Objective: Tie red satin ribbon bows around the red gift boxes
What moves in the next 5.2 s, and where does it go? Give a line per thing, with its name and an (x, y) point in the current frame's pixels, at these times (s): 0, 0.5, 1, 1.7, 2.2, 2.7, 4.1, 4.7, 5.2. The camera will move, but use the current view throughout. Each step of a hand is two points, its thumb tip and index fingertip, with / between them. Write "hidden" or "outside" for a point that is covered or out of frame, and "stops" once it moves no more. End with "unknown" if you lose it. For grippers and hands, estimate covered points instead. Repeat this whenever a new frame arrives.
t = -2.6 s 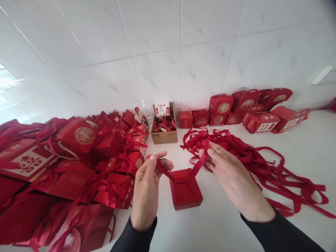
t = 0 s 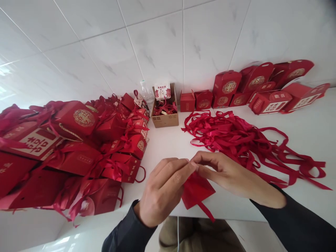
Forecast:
small square red gift box: (197, 189) (194, 185) stops
red satin ribbon: (194, 178) (191, 180) (192, 182) (195, 182) (191, 158) (192, 154) (195, 183) (195, 182) (194, 180)
left hand: (181, 172)/(200, 165) (151, 186)/(168, 186) (189, 188)/(194, 187) (175, 171)/(183, 170) (189, 159)/(191, 149) (185, 134)/(187, 131) (178, 184)/(183, 184) (178, 183)/(184, 187) (177, 181)/(182, 183)
right hand: (189, 167)/(190, 175) (221, 161)/(224, 158) (196, 164)/(198, 168) (205, 163)/(203, 165) (194, 156)/(190, 148) (193, 135)/(190, 135) (210, 181)/(209, 181) (211, 176)/(212, 181) (214, 174)/(215, 180)

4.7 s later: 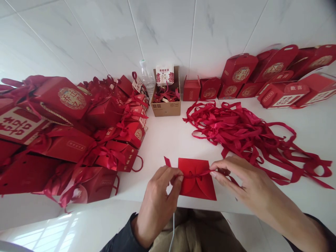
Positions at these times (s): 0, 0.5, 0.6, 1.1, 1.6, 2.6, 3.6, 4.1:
red satin ribbon: (195, 176) (194, 174) (193, 176) (194, 177) (194, 175) (200, 172) (203, 168) (201, 165)
left hand: (177, 176)/(183, 180) (176, 173)/(181, 176) (176, 174)/(181, 175) (180, 175)/(179, 177) (179, 174)/(186, 175) (199, 173)/(208, 172) (206, 174)/(209, 170) (200, 164)/(206, 177)
right hand: (214, 170)/(214, 175) (217, 169)/(218, 175) (221, 177)/(220, 184) (204, 175)/(220, 188) (210, 174)/(211, 179) (211, 171)/(208, 169) (211, 162)/(212, 173) (207, 168)/(206, 165)

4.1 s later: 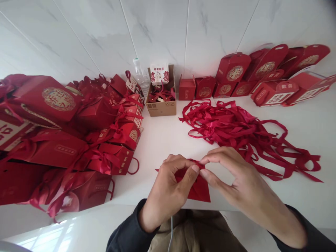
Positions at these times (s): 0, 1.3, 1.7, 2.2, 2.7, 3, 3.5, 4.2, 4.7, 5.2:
red satin ribbon: (198, 167) (189, 171) (191, 172) (188, 169) (191, 170) (192, 169) (189, 176) (191, 169) (195, 171) (196, 172)
left hand: (197, 165)/(203, 178) (185, 174)/(186, 169) (183, 172)/(184, 174) (181, 174)/(183, 163) (188, 166)/(189, 171) (189, 164)/(191, 172) (201, 183)/(202, 190) (192, 163)/(201, 178) (192, 176)/(194, 170) (187, 178)/(195, 166)
right hand: (204, 170)/(204, 166) (198, 172)/(193, 175) (200, 169)/(195, 164) (198, 167)/(195, 170) (207, 167)/(202, 166) (207, 183)/(197, 189) (197, 169)/(190, 175) (204, 165)/(199, 168) (202, 174)/(192, 160) (205, 177)/(189, 161)

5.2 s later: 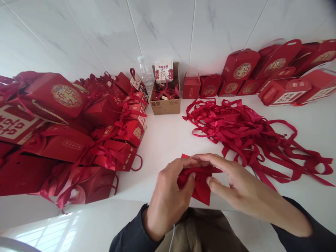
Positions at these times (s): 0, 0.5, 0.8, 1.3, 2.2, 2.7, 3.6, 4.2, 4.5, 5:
red satin ribbon: (199, 170) (200, 170) (199, 171) (196, 174) (192, 174) (191, 176) (192, 172) (191, 172) (191, 175) (192, 170)
left hand: (190, 176)/(199, 164) (189, 173)/(200, 164) (187, 172)/(197, 170) (185, 175)/(192, 169) (180, 178)/(184, 186) (174, 186)/(176, 196) (183, 178)/(189, 178) (180, 176)/(183, 183) (185, 179)/(191, 174) (183, 173)/(188, 176)
right hand: (208, 175)/(192, 159) (196, 170)/(191, 162) (195, 173)/(191, 165) (197, 168)/(194, 173) (204, 163)/(200, 164) (206, 162)/(202, 165) (206, 164)/(204, 167) (208, 162)/(202, 158) (200, 174)/(195, 174) (201, 169)/(194, 163)

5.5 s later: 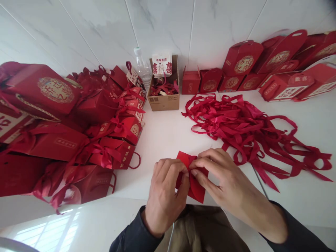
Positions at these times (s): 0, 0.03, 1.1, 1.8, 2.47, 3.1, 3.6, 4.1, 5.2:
small square red gift box: (192, 177) (192, 177) (188, 177) (189, 175) (188, 177) (188, 177) (198, 172) stops
red satin ribbon: (190, 172) (190, 172) (189, 170) (190, 172) (188, 174) (188, 173) (197, 169) (200, 167) (197, 166)
left hand: (182, 172)/(188, 175) (183, 172)/(188, 176) (180, 173)/(182, 176) (179, 171)/(184, 172) (173, 183)/(177, 184) (166, 173)/(174, 170) (179, 174)/(186, 172) (190, 170)/(191, 150) (182, 161)/(183, 162)
right hand: (198, 168)/(192, 170) (198, 168)/(193, 170) (198, 171)/(196, 172) (188, 202)/(189, 211) (202, 159)/(203, 163) (200, 168)/(201, 163) (203, 157)/(203, 161) (208, 157)/(207, 156) (213, 167)/(210, 168)

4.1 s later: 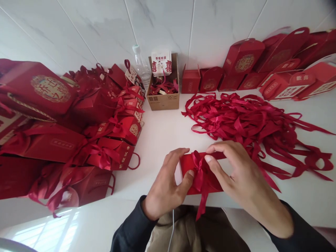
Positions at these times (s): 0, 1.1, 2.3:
small square red gift box: (201, 173) (199, 173) (196, 178)
left hand: (191, 171)/(191, 151) (182, 162)/(183, 163) (190, 159)/(189, 169)
right hand: (209, 158)/(207, 157) (214, 168)/(211, 169) (223, 175)/(218, 175)

